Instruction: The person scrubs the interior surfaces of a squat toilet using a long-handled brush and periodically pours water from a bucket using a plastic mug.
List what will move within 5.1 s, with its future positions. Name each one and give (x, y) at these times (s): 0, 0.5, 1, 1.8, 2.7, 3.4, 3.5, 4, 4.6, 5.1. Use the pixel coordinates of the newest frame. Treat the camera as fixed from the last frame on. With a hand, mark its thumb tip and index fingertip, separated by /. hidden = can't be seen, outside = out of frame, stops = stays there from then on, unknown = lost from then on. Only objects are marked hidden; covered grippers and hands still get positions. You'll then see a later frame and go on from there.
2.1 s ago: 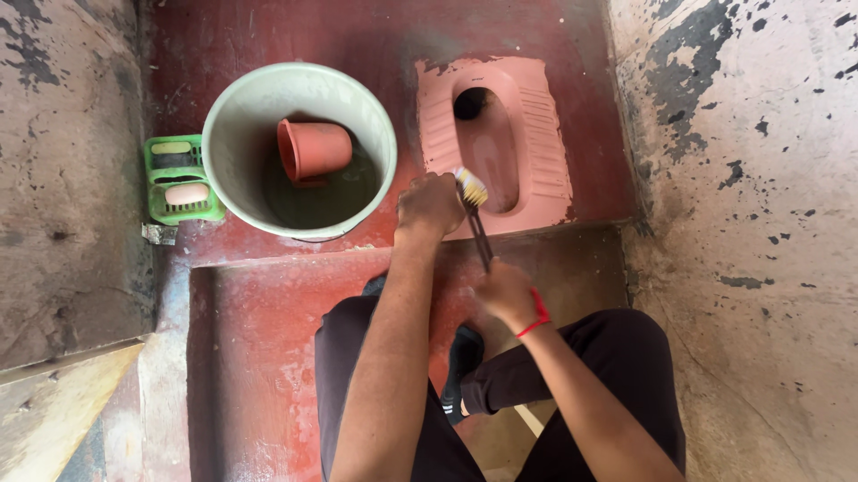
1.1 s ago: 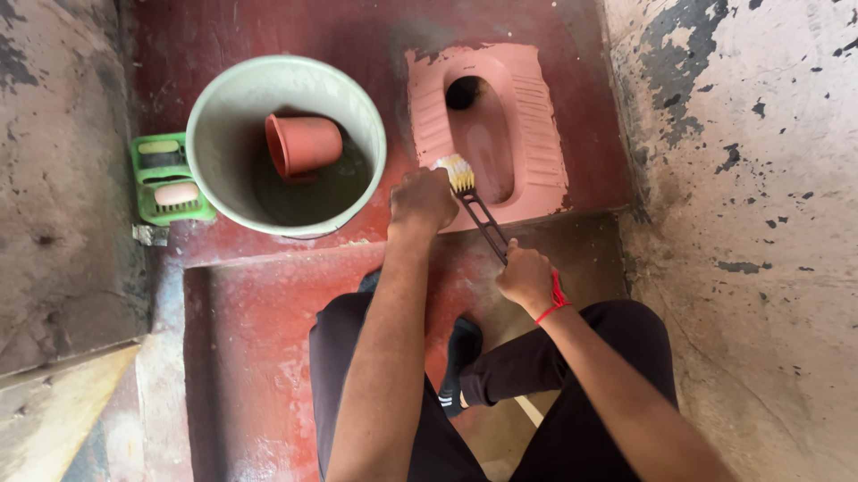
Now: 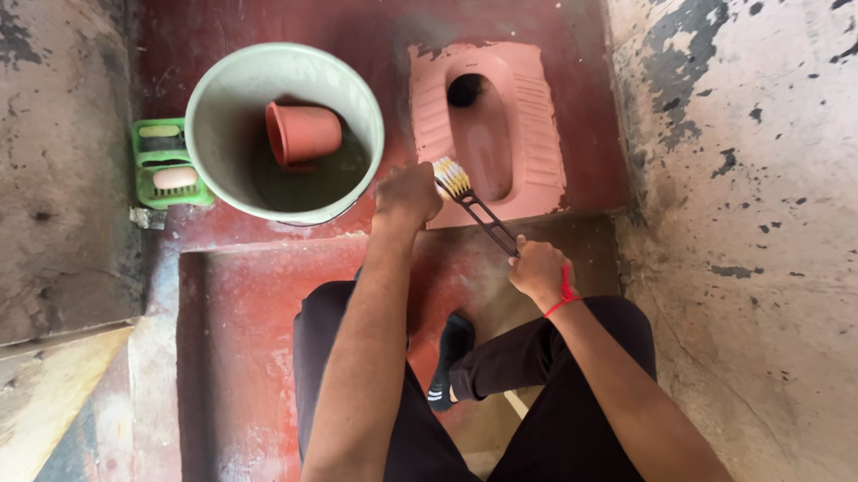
long-handled toilet brush: (480, 212) (480, 212) (485, 208) (475, 227) (474, 211) (474, 203) (478, 206) (462, 228) (476, 210) (476, 209)
right hand: (514, 260)/(520, 243) (509, 250)/(518, 244) (508, 255)/(518, 250) (499, 265)/(507, 256) (498, 254)/(501, 249) (499, 257)/(500, 233) (512, 266)/(507, 234) (486, 267)/(485, 263) (499, 263)/(499, 256) (502, 256)/(506, 251)

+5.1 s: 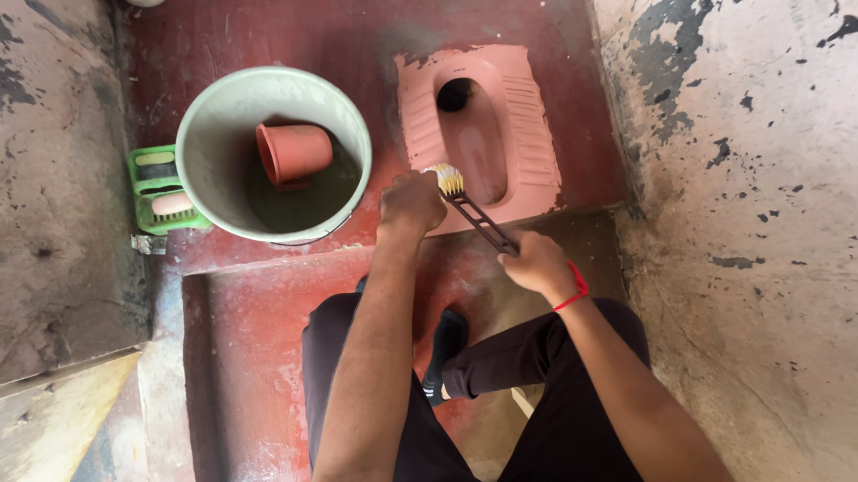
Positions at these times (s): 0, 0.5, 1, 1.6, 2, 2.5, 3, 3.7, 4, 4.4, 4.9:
long-handled toilet brush: (472, 213) (465, 214) (480, 205) (464, 211) (466, 213) (486, 208) (476, 175) (480, 192) (472, 194) (472, 199) (460, 203)
left hand: (429, 202)/(428, 191) (433, 203)/(432, 191) (430, 200)/(429, 189) (436, 201)/(434, 189) (436, 188)/(429, 176) (437, 189)/(435, 182) (432, 191)/(431, 184) (431, 198)/(430, 188) (429, 195)/(428, 184) (429, 197)/(427, 186) (470, 241)/(466, 239)
right hand: (502, 258)/(505, 253) (504, 267)/(504, 236) (507, 264)/(505, 243) (494, 256)/(499, 254) (495, 250)/(497, 259) (499, 256)/(505, 254) (490, 228)/(492, 228) (490, 237)/(491, 240) (491, 244)/(493, 246) (479, 254)/(484, 262) (461, 275)/(462, 255)

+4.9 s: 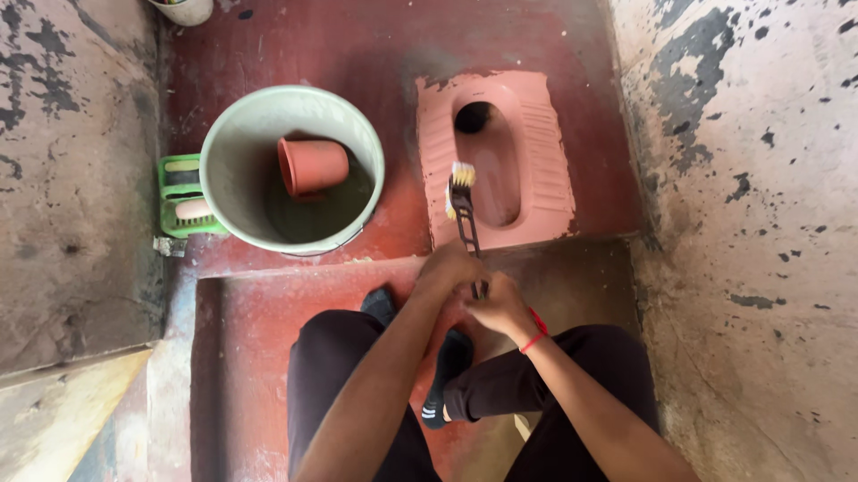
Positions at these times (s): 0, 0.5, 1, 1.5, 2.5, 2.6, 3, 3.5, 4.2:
long-handled toilet brush: (466, 225) (446, 221) (445, 189) (426, 220) (422, 229) (429, 226) (428, 225) (437, 227) (432, 221)
left hand: (474, 263)/(471, 260) (473, 281)/(437, 265) (427, 250)/(421, 234) (388, 251)/(388, 246) (386, 267)/(386, 261) (392, 267)/(391, 260) (394, 264)/(396, 256) (402, 266)/(411, 248) (405, 260)/(409, 249)
right hand: (463, 296)/(466, 277) (467, 295)/(455, 262) (492, 256)/(495, 240) (498, 247)/(502, 233) (514, 230)/(522, 212) stops

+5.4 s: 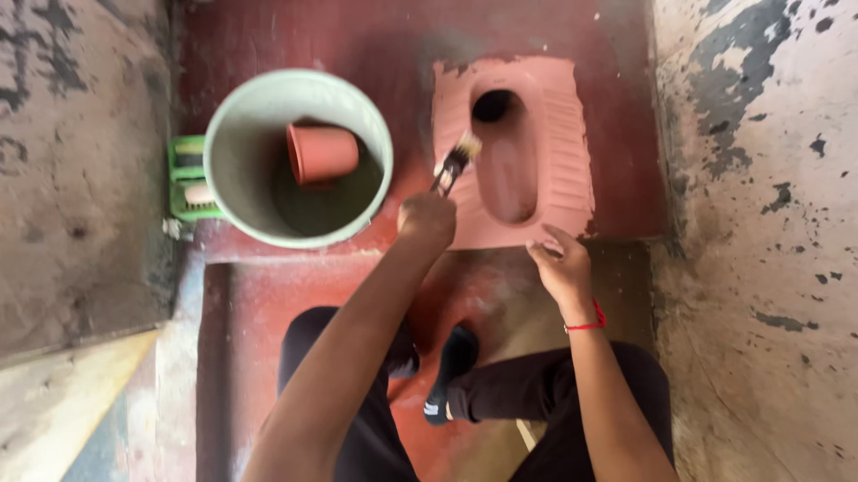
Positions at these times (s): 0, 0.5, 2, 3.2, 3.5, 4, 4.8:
long-handled toilet brush: (446, 178) (445, 217) (459, 219) (441, 224) (447, 227) (442, 220) (438, 236)
left hand: (438, 222)/(436, 217) (438, 260)/(433, 251) (436, 264)/(436, 259) (407, 267)/(408, 257) (415, 267)/(414, 259) (413, 256)/(410, 251) (409, 279)/(409, 271)
right hand: (527, 242)/(542, 224) (524, 242)/(539, 224) (528, 231)/(536, 211) (560, 224)/(575, 207) (560, 222)/(572, 207) (552, 221)/(562, 210) (547, 223)/(558, 213)

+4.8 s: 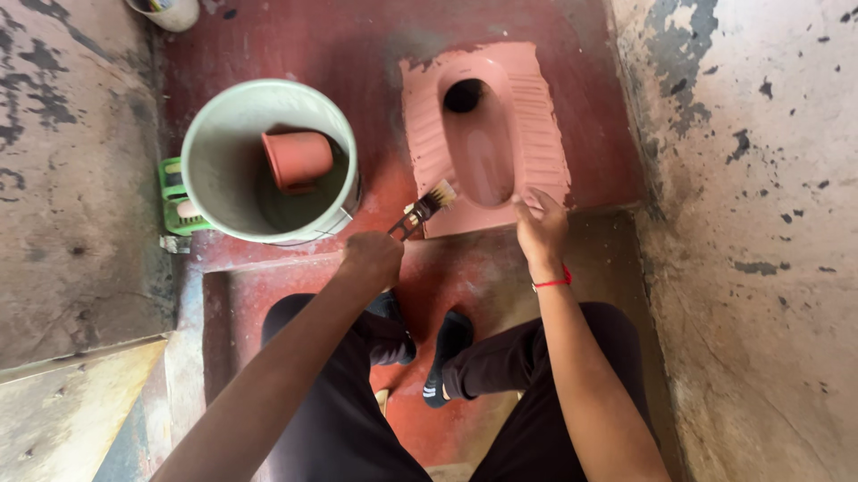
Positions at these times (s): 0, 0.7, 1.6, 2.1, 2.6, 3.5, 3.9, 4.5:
long-handled toilet brush: (412, 221) (430, 211) (515, 194) (520, 198) (523, 189) (544, 188) (537, 182) (532, 190)
left hand: (386, 265)/(387, 258) (402, 264)/(403, 258) (497, 269)/(490, 226) (494, 245)/(485, 202) (488, 229)/(484, 196) (476, 278)/(487, 231) (449, 208)/(451, 193) (457, 211)/(452, 197)
right hand: (515, 197)/(528, 187) (507, 206)/(516, 194) (494, 224)/(488, 229) (495, 242)/(485, 209) (473, 236)/(482, 207) (498, 226)/(506, 222) (482, 238)/(489, 231) (486, 222)/(491, 219)

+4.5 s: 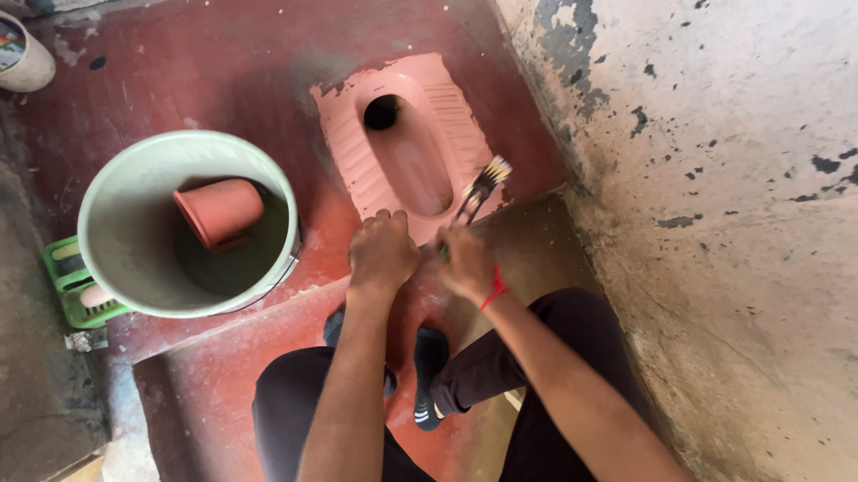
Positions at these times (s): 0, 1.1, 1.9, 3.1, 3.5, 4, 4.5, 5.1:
long-handled toilet brush: (472, 202) (463, 192) (474, 189) (457, 188) (436, 186) (464, 176) (474, 177) (466, 201)
right hand: (435, 241)/(440, 237) (432, 226)/(435, 224) (438, 233)/(444, 230) (430, 236)/(431, 230) (410, 226)/(412, 219) (431, 213)/(434, 205) (434, 231)/(432, 224) (431, 242)/(432, 238)

